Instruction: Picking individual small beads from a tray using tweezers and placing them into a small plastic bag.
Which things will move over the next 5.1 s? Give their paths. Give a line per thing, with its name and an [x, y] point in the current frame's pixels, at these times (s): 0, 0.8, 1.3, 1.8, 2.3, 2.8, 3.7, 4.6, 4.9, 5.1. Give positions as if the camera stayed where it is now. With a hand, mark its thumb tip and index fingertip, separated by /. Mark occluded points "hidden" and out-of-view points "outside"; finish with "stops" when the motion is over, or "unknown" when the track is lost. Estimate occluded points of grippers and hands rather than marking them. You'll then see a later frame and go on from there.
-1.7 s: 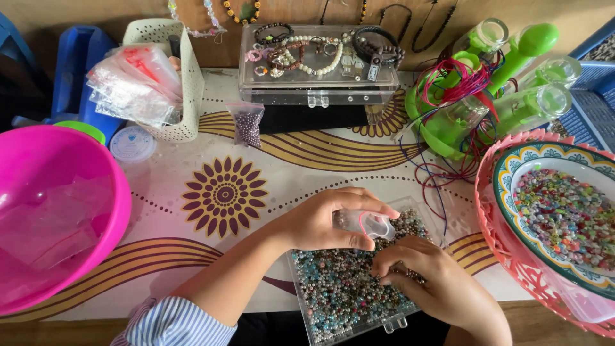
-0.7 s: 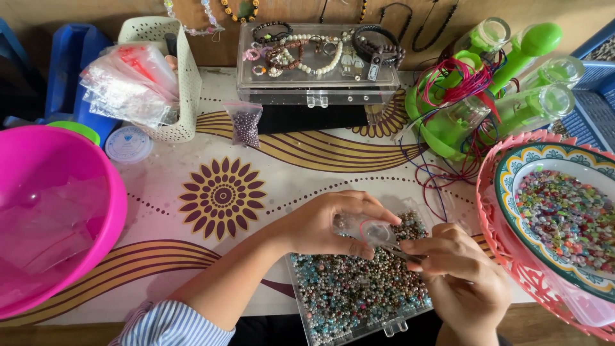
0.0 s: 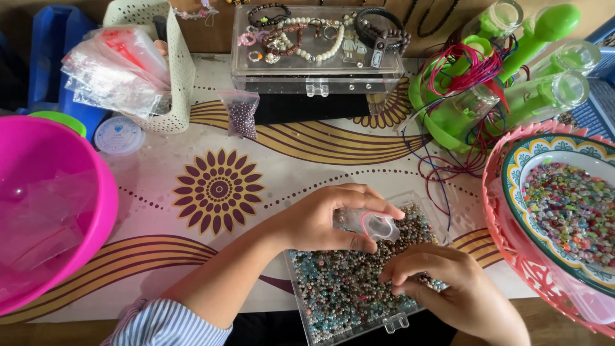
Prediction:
right hand: [395, 284]/[397, 290] [404, 287]/[398, 290] [439, 265]/[439, 265] [414, 289]/[406, 290] [409, 293]/[403, 294] [438, 271]/[435, 271] [405, 293]/[401, 299] [431, 267]/[437, 255] [416, 291]/[413, 294] [413, 293]/[408, 295]

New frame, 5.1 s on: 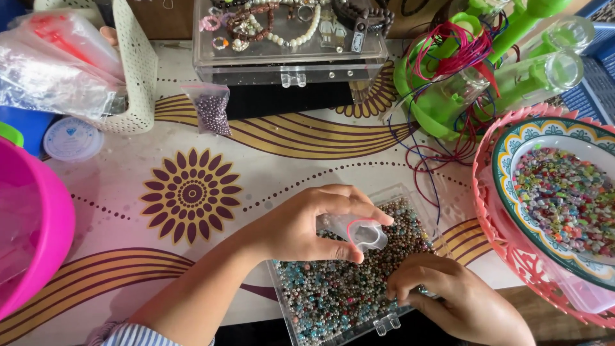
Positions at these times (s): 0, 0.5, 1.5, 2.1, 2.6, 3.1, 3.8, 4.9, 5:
metal tweezers: hidden hidden [443, 270] [407, 294] [412, 255] [408, 293] [434, 266] hidden hidden
right hand: [402, 295]/[397, 297] [423, 299]/[414, 305] [456, 277]/[474, 279] [410, 293]/[405, 302] [425, 267]/[441, 271] [409, 294]/[401, 297] [453, 275]/[460, 275] [385, 317]/[381, 325] [366, 318]/[365, 325]

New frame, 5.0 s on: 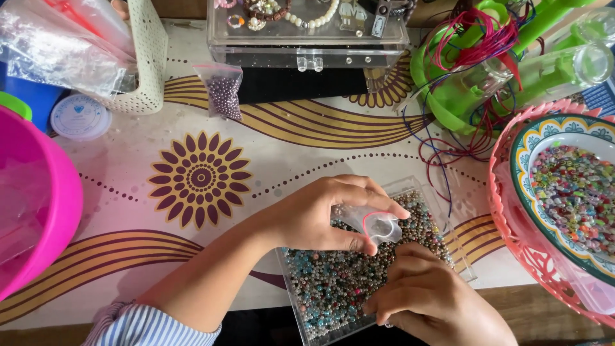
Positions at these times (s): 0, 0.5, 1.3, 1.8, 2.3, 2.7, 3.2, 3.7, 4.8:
metal tweezers: hidden hidden [435, 270] [432, 260] [430, 249] [389, 294] [400, 286] [403, 290] [395, 277]
right hand: [379, 309]/[377, 316] [372, 305]/[367, 310] [450, 278]/[460, 277] [404, 296]/[400, 298] [442, 251]/[468, 270] [398, 296]/[390, 287] [422, 292]/[413, 290] [439, 299]/[428, 301] [404, 282]/[397, 282]

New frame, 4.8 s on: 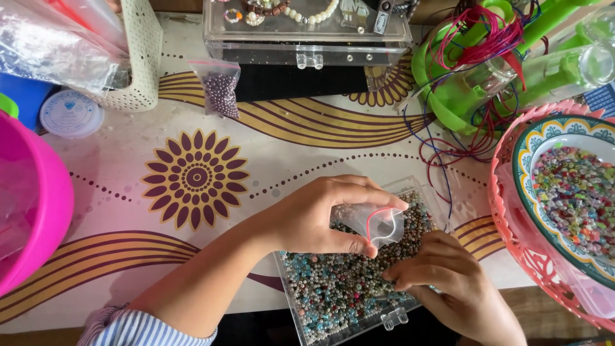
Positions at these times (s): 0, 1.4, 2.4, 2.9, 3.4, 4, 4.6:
metal tweezers: [394, 280] [407, 293] [410, 319] [416, 246] [390, 270] [421, 247] [389, 267]
right hand: [404, 284]/[397, 285] [419, 295]/[413, 298] [432, 342]/[437, 340] [436, 255]/[439, 257] [394, 277]/[392, 277] [440, 256]/[445, 264] [394, 272]/[390, 273]

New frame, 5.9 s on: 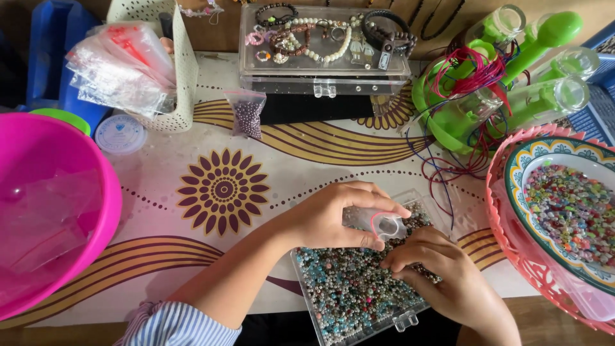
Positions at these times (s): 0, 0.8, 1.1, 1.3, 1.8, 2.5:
metal tweezers: [391, 268] [427, 250] [415, 270] [400, 273] [424, 261] [399, 275]
right hand: [394, 270]/[395, 272] [445, 260]/[454, 265] [427, 276]/[428, 272] [403, 275]/[399, 269] [444, 267]/[452, 275] [403, 275]/[402, 276]

